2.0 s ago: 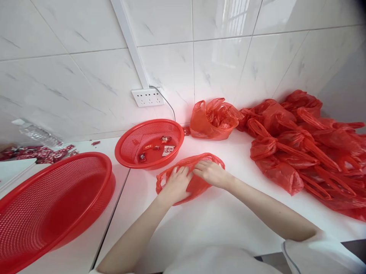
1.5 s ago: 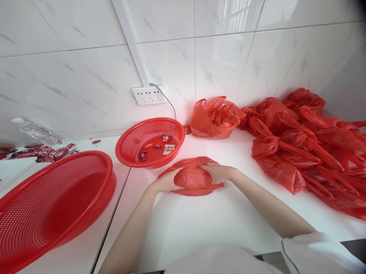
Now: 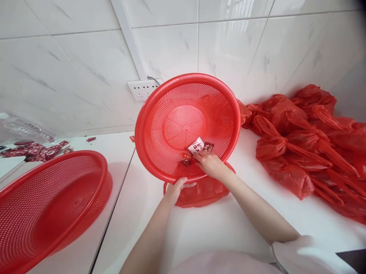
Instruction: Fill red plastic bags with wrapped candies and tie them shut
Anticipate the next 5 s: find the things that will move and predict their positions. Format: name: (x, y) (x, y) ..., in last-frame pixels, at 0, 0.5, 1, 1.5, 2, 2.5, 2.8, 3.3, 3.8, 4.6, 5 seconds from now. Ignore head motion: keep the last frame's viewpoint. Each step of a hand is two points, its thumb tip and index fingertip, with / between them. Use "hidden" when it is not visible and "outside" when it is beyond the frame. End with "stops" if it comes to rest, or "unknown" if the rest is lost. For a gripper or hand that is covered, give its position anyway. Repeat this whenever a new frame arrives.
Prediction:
red plastic colander basket: (161, 131) (170, 127) (179, 127) (176, 127) (177, 128) (177, 129) stops
white and dark red square packet: (179, 144) (186, 143) (191, 146) (190, 145) (190, 146) (189, 147) (190, 147) (190, 147) (192, 147) (195, 150) (194, 150)
small brown wrapped candy: (181, 143) (199, 154) (199, 183) stops
orange and gold wrapped candy: (178, 152) (193, 161) (194, 159) (203, 153) (209, 157) (204, 152) (203, 152) hidden hidden (202, 196) (202, 196)
orange-red wrapped candy: (165, 148) (178, 154) (182, 155) (182, 155) (181, 156) (181, 156) (181, 156) (181, 156) (183, 156) (201, 152) (204, 151)
dark foil wrapped candy: (161, 157) (176, 160) (181, 161) stops
dark red rectangular candy packet: (183, 140) (195, 149) (199, 149) (198, 151) (197, 152) (195, 153) (196, 153) (196, 153) hidden hidden hidden
right hand: (196, 162)/(193, 159) (195, 157)/(192, 156) (198, 163)/(191, 159) (197, 152)/(196, 148) (203, 144)/(200, 138) (196, 158)/(196, 148) (196, 154)/(197, 155) (199, 149)/(194, 157) (192, 159)/(185, 159) (196, 151)/(197, 158) (197, 151)/(196, 156)

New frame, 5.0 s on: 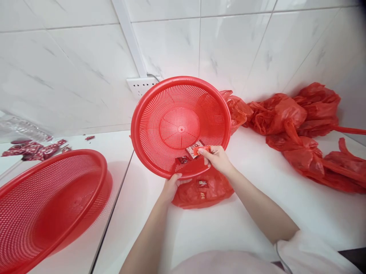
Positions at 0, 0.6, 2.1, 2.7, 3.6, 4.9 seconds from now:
red plastic colander basket: (181, 128) (182, 128) (175, 129) (194, 132) (179, 130) (170, 128)
white and dark red square packet: (195, 149) (195, 150) (194, 147) (201, 158) (225, 128) hidden
orange-red wrapped candy: (205, 150) (191, 164) (196, 195) stops
dark foil wrapped candy: (182, 161) (182, 160) (211, 148) (211, 189) stops
dark red rectangular candy packet: hidden hidden (204, 145) (201, 149) (196, 155) (191, 153)
left hand: (182, 172)/(185, 165) (183, 172)/(185, 163) (180, 170)/(184, 165) (187, 176)/(191, 172) (181, 172)/(185, 167) (178, 170)/(181, 163)
right hand: (198, 150)/(197, 155) (195, 168)/(190, 156) (209, 144)/(203, 149) (205, 157)/(200, 154) (217, 136)/(214, 135) unknown

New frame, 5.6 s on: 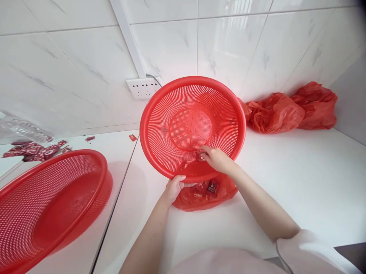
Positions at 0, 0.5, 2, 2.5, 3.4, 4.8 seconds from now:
red plastic colander basket: (193, 129) (161, 126) (181, 116) (178, 119) hidden (25, 212)
red plastic colander basket: (49, 209) (49, 209) (49, 209) (57, 205) (149, 143) (146, 142)
red plastic bag: (205, 193) (205, 193) (205, 193) (205, 193) (205, 193) (200, 188)
dark red rectangular candy packet: (201, 155) (207, 174) (211, 202) stops
left hand: (186, 175)/(192, 169) (174, 168)/(180, 164) (120, 175)/(111, 175) (120, 176)/(129, 174) (154, 162)/(159, 158) (170, 194)/(170, 200)
right hand: (202, 155)/(198, 152) (201, 163)/(205, 166) (220, 137)/(218, 137) (219, 137)/(216, 138) (135, 231)/(132, 230) (226, 180)/(222, 161)

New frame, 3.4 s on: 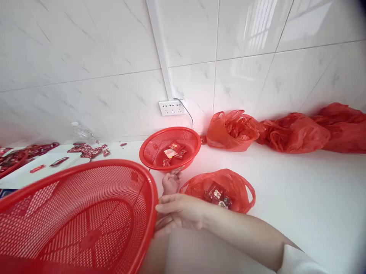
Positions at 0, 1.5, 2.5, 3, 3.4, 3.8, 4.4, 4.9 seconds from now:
red plastic colander basket: (77, 225) (95, 183) stops
red plastic bag: (219, 192) (212, 194) (217, 178) (210, 174) (203, 160) (216, 172) (219, 160) (234, 141)
left hand: (173, 166)/(178, 163) (184, 195)/(183, 202) (216, 172)/(214, 172) (200, 151)/(211, 153) (205, 161)/(210, 157) (205, 181)/(216, 188) (206, 160)/(213, 155) (186, 147)/(192, 158)
right hand: (162, 205)/(157, 209) (239, 191)/(235, 173) (214, 176)/(205, 164) (225, 148)/(223, 150) (224, 173)/(218, 178) (218, 176)/(201, 156) (220, 150)/(214, 151) (256, 137)/(264, 136)

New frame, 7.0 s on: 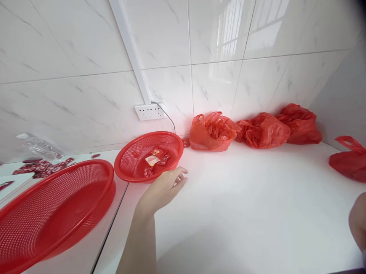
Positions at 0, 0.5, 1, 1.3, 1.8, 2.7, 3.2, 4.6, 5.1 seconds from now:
red plastic bag: hidden hidden hidden (211, 129) (211, 127) (230, 110) (189, 161) (203, 159) (189, 172)
red bag stuffed with spare bags: (213, 132) (213, 132) (213, 132) (213, 132) (203, 137) (215, 146) stops
left hand: (186, 177)/(189, 175) (187, 178)/(189, 175) (186, 181)/(190, 178) (185, 181)/(190, 178) (191, 185)/(194, 182) (194, 183)/(195, 179) (189, 160)/(185, 151) (187, 162)/(186, 167) (164, 155)/(164, 156)

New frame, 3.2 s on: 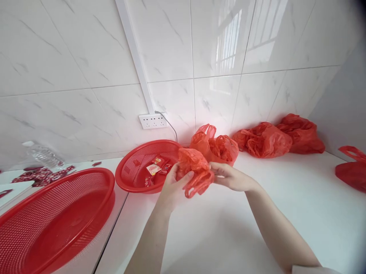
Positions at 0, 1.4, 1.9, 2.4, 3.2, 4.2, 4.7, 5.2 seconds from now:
red plastic colander basket: (150, 167) (150, 167) (150, 167) (150, 167) (150, 167) (169, 153) (191, 153) (173, 153)
red plastic bag: (194, 170) (208, 169) (194, 182) (201, 193) (201, 204) (213, 210) stops
red snack packet with colorful print: hidden hidden hidden hidden hidden (193, 169) (194, 197) (207, 175)
left hand: (193, 170)/(189, 160) (191, 171)/(189, 177) (168, 164)/(168, 165) (198, 202)/(195, 202) (190, 205)/(192, 193) (182, 192)/(186, 187) (190, 199)/(195, 194) (181, 195)/(189, 193)
right hand: (211, 183)/(208, 178) (233, 150)/(233, 152) unknown

